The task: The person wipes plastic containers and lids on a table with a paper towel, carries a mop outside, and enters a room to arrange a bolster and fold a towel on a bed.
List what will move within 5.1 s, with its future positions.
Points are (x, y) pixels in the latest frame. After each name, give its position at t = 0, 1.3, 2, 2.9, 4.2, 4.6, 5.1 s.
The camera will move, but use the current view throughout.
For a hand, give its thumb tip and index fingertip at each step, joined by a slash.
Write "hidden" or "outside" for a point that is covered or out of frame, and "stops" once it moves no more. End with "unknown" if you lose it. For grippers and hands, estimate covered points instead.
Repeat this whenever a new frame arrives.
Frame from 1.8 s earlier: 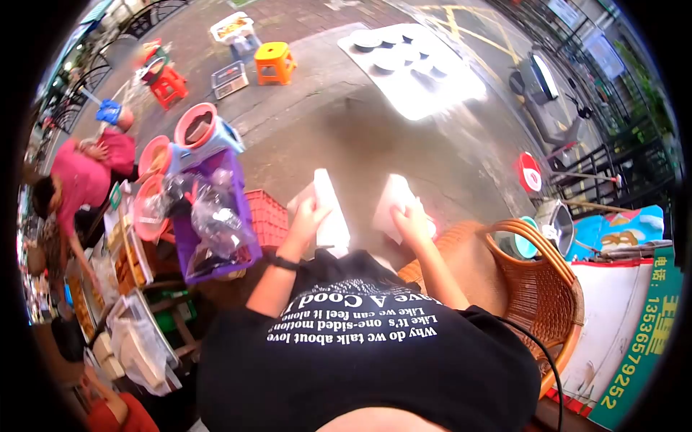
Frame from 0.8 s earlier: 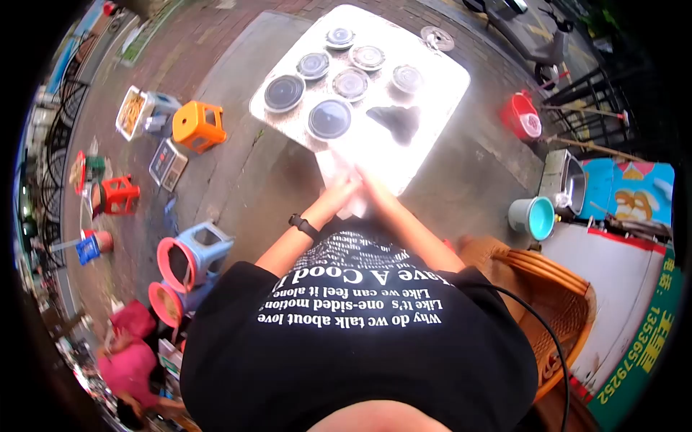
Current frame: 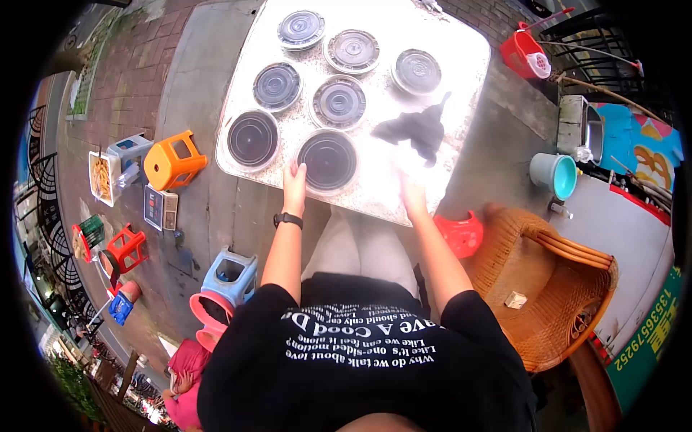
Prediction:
white paper towel: (407, 167) (358, 210) (349, 207) (372, 159) (368, 150) (371, 151) (354, 148)
large round lidded plastic container: (327, 161) (328, 167) (334, 172) (337, 178) (340, 181) stops
left hand: (303, 164)/(293, 158) (301, 174)/(308, 165) (306, 182)/(312, 173) (320, 160)/(328, 155) (338, 161)/(343, 153) (318, 182)/(320, 174) (318, 184)/(322, 178)
right hand: (404, 174)/(400, 171) (366, 202)/(355, 195) (353, 194)/(345, 185) (373, 158)/(368, 165) (371, 153)/(371, 162) (374, 154)/(373, 161) (356, 152)/(358, 157)

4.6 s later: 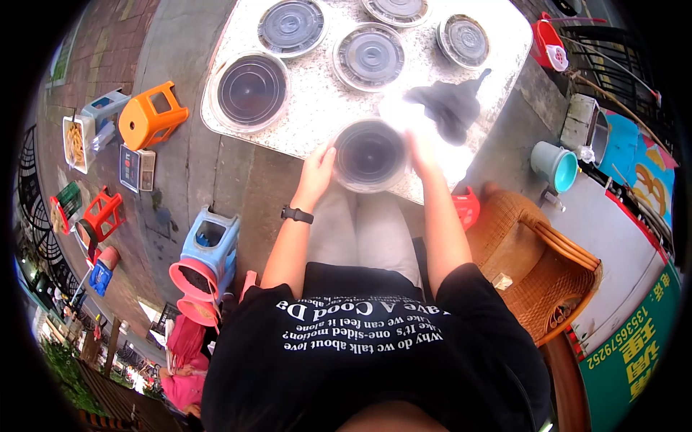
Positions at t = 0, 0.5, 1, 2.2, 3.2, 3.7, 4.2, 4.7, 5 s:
white paper towel: (403, 119) (385, 113) (389, 111) (371, 114) (292, 106) (287, 88) (301, 87) stops
large round lidded plastic container: (370, 154) (368, 159) (361, 152) (359, 142) stops
large round lidded plastic container: (252, 91) (252, 91) (252, 91) (252, 91) (253, 121) (257, 117) (265, 118) stops
left hand: (333, 149)/(335, 138) (334, 152)/(339, 144) (341, 130)/(344, 125) (246, 138)/(258, 137) (226, 146)/(221, 134) (223, 130)/(223, 114) (237, 100)/(246, 88) (228, 135)/(214, 128) (239, 138)/(235, 122)
right hand: (409, 124)/(402, 130) (389, 119)/(386, 123) (384, 112)/(382, 121) (391, 114)/(368, 120) (292, 89)/(278, 99) (294, 69)/(284, 82) (301, 70)/(293, 81) (306, 70)/(301, 84) (307, 69)/(304, 83)

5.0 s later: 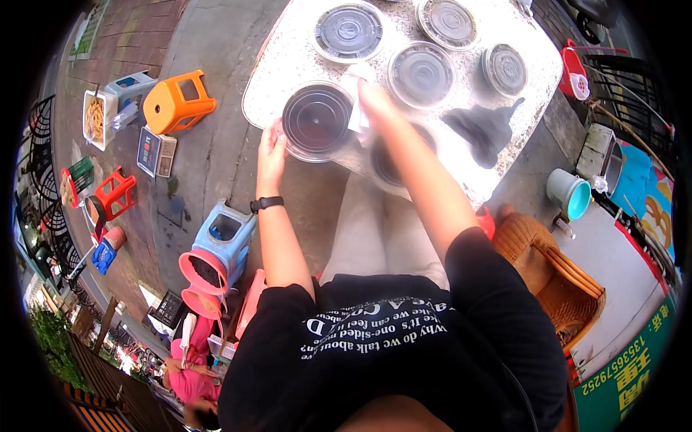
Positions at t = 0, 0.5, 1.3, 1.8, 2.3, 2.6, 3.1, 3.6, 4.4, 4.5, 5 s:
white paper towel: (356, 93) (352, 93) (355, 92) (358, 72) (438, 113) (537, 138) (452, 96) (455, 103) (458, 99) (456, 98) (454, 93)
large round lidded plastic container: (318, 120) (314, 118) (316, 112) (317, 110) (334, 106) (325, 106) stops
round lidded plastic container: (421, 75) (421, 75) (421, 75) (421, 75) (421, 75) (421, 75) (420, 75) (422, 86) stops
left hand: (285, 136)/(281, 119) (296, 88)/(305, 77) (280, 119)/(282, 98) (282, 97)/(289, 80) (342, 89)/(338, 71) (400, 87)/(386, 70) (403, 91)/(387, 72) (398, 78)/(400, 59) (408, 109)/(389, 88) (401, 103)/(392, 82) (414, 62)/(431, 53)
right hand: (363, 78)/(355, 91) (358, 77)/(350, 91) (357, 74)/(354, 90) (357, 75)/(354, 78) (464, 130)/(443, 129) (532, 143)/(520, 137) (465, 79)/(447, 82) (473, 80)/(456, 84) (478, 81)/(462, 86) (475, 78)/(461, 85) (466, 73)/(454, 81)

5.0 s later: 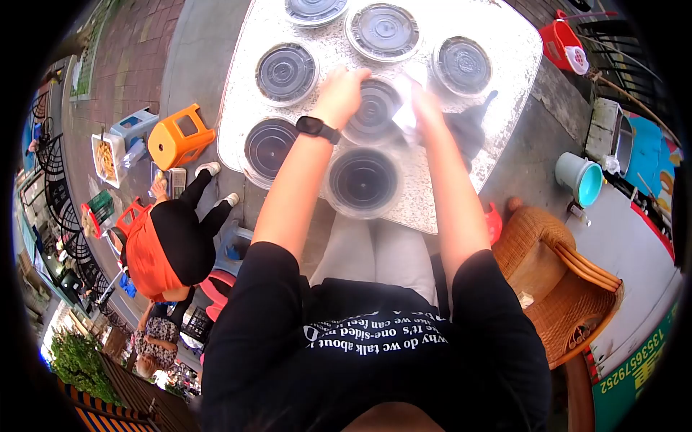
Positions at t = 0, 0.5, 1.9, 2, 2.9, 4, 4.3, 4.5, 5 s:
white paper towel: (407, 106) (454, 104) (297, 82) (301, 81) (328, 58) (309, 40) (321, 29) (419, 66) (524, 87)
round lidded plastic container: (287, 73) (287, 73) (259, 83) (260, 82) (298, 80) stops
left hand: (349, 88)/(366, 72) (262, 94)/(242, 87) (230, 97)/(227, 85) (230, 95)/(227, 82) (274, 56)/(291, 44) (283, 62)/(289, 48) (279, 65)/(276, 50) (277, 75)/(268, 60) (440, 107)/(432, 88)
right hand: (415, 82)/(406, 91) (485, 106)/(465, 96) (303, 58)/(286, 62) (308, 57)/(289, 62) (335, 37)/(318, 42) (305, 29)/(307, 42) (334, 26)/(327, 33) (462, 68)/(439, 58) (536, 88)/(519, 78)

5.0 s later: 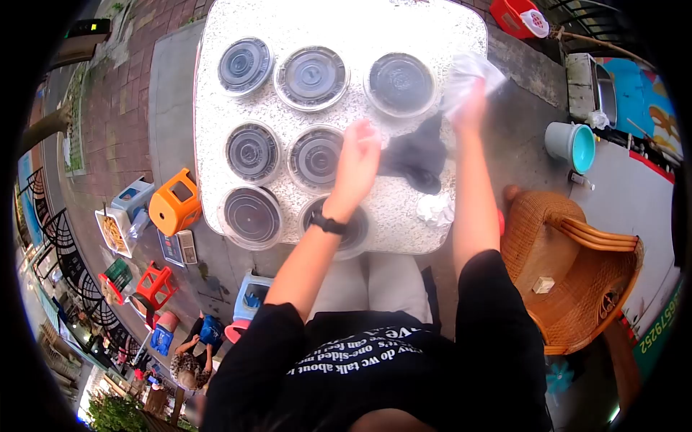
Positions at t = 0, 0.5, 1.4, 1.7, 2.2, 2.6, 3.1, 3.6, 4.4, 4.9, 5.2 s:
white paper towel: (469, 82) (438, 80) (464, 77) (439, 68) (437, 80) (433, 73) (422, 69) (430, 19) (344, 51) stops
round lidded plastic container: (400, 84) (398, 84) (415, 92) (412, 93) (412, 98) (413, 100) (402, 92) (392, 91) (298, 81) stops
round lidded plastic container: (311, 78) (311, 78) (311, 78) (311, 78) (311, 78) (311, 78) (311, 78) (311, 78) (315, 79) (325, 84) (322, 85)
left hand: (376, 141)/(366, 124) (379, 105)/(366, 92) (382, 82)/(371, 67) (390, 115)/(376, 97) (375, 86)/(385, 65) (390, 108)/(373, 91) (371, 111)/(362, 96) (361, 104)/(356, 85) (283, 92)/(276, 77) (287, 75)/(289, 58) (292, 113)/(282, 105)
right hand: (482, 79)/(462, 74) (448, 64)/(428, 58) (483, 71)/(462, 62) (450, 51)/(431, 52) (442, 57)/(420, 60) (435, 49)/(419, 53) (415, 46)/(412, 61) (439, 10)/(421, 20) (335, 25)/(333, 35) (320, 31)/(327, 45) (320, 30)/(328, 45)

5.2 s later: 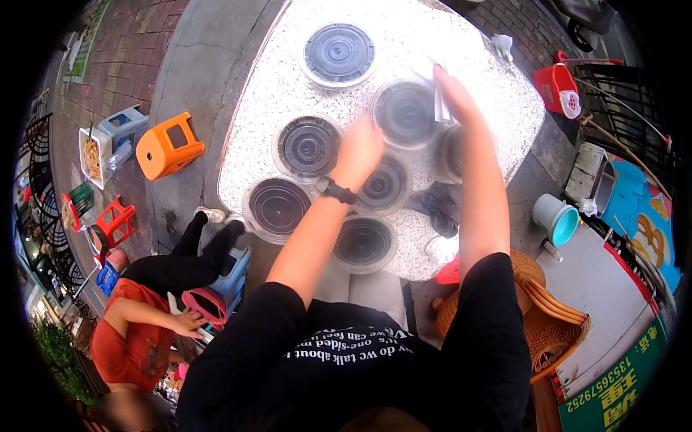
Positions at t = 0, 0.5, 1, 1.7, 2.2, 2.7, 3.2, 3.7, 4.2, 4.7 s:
white paper towel: (438, 92) (438, 89) (440, 87) (415, 69) (422, 26) (376, 39) (381, 44) (381, 46) (390, 32) (404, 202)
round lidded plastic container: (338, 55) (338, 55) (338, 55) (338, 55) (338, 55) (340, 54) (346, 64) (348, 69) (340, 71) (349, 79)
left hand: (374, 130)/(365, 115) (381, 92)/(387, 77) (379, 118)/(372, 108) (382, 97)/(392, 83) (339, 85)/(335, 72) (323, 78)/(311, 69) (316, 59)/(322, 40) (314, 73)/(316, 51) (312, 55)/(331, 35) (335, 176)/(377, 175)
right hand: (437, 65)/(428, 78) (434, 62)/(431, 79) (443, 60)/(438, 73) (417, 56)/(419, 69) (439, 17)/(418, 13) (384, 16)/(367, 21) (381, 17)/(370, 24) (380, 19)/(369, 23) (416, 18)/(388, 12) (469, 204)/(437, 177)

